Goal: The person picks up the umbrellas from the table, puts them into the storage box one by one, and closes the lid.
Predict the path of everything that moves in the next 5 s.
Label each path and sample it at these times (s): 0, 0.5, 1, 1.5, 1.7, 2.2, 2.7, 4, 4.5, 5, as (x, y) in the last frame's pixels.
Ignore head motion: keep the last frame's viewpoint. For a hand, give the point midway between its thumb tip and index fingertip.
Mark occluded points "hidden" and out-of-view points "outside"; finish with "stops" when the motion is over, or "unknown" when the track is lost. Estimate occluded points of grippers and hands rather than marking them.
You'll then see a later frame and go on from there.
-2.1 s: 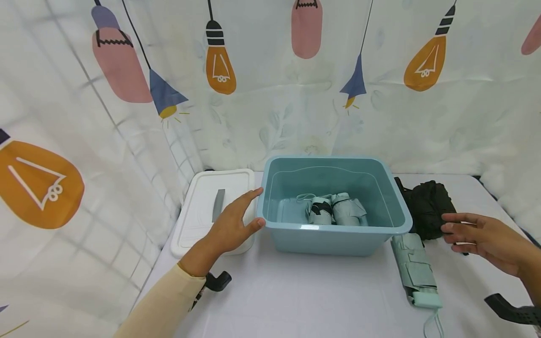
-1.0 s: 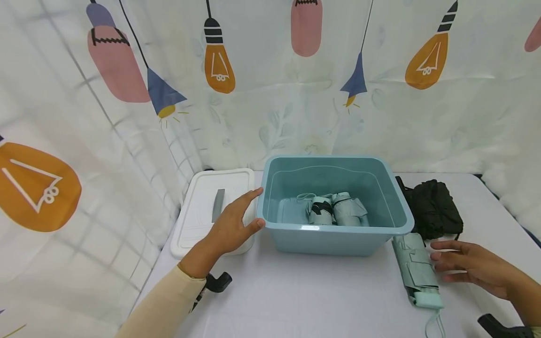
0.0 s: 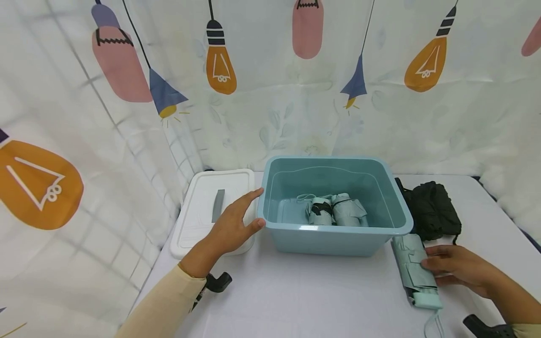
mint green folded umbrella: (416, 269) (415, 269) (412, 270) (413, 269) (417, 267) (433, 248) (441, 231) (440, 198) (434, 189) (425, 182)
right hand: (419, 260) (416, 261) (410, 259) (410, 255) (415, 251) (434, 235) (444, 217) (445, 182) (438, 173) (426, 166)

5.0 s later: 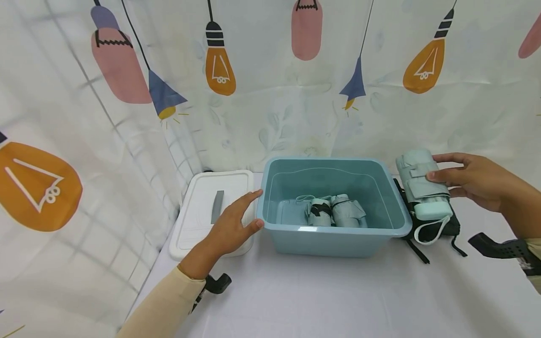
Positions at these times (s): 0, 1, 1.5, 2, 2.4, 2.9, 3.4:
mint green folded umbrella: (423, 183) (395, 180) (383, 191) (363, 210) stops
right hand: (425, 167) (396, 163) (387, 165) (393, 164) (403, 169) (416, 174) (432, 182)

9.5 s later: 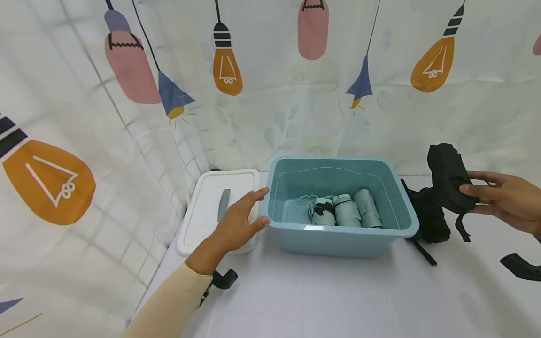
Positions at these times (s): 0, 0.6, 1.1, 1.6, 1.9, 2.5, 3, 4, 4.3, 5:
tightly rolled black umbrella: (451, 177) (437, 174) (424, 171) (406, 172) (398, 173) (381, 175) (368, 178) (343, 184) (340, 184) (327, 189)
right hand: (462, 180) (445, 178) (432, 176) (414, 174) (405, 173) (387, 174) (371, 176) (345, 182) (342, 182) (334, 184)

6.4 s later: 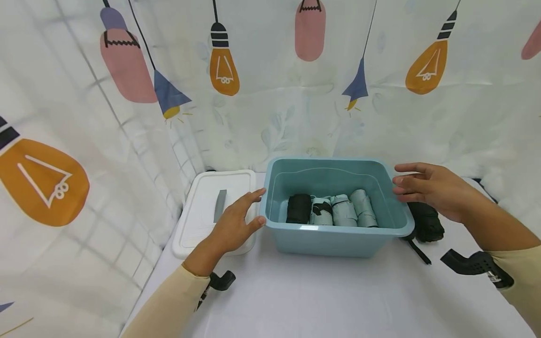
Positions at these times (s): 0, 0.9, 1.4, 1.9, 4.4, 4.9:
right hand: (390, 174) (429, 184) (436, 200) (434, 210) unknown

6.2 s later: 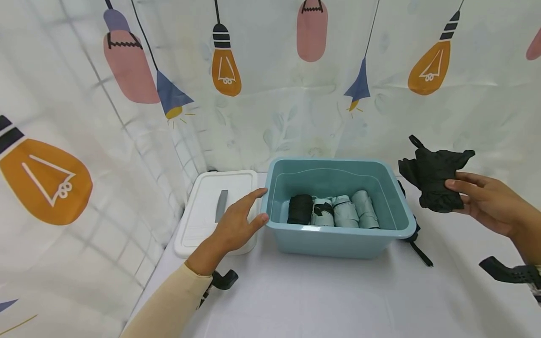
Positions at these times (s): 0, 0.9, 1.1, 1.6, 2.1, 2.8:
loosely folded black umbrella: (437, 178) (430, 176) (428, 176) (416, 177) (393, 180) (331, 203)
right hand: (448, 178) (441, 177) (438, 175) (427, 176) (406, 177) (419, 181)

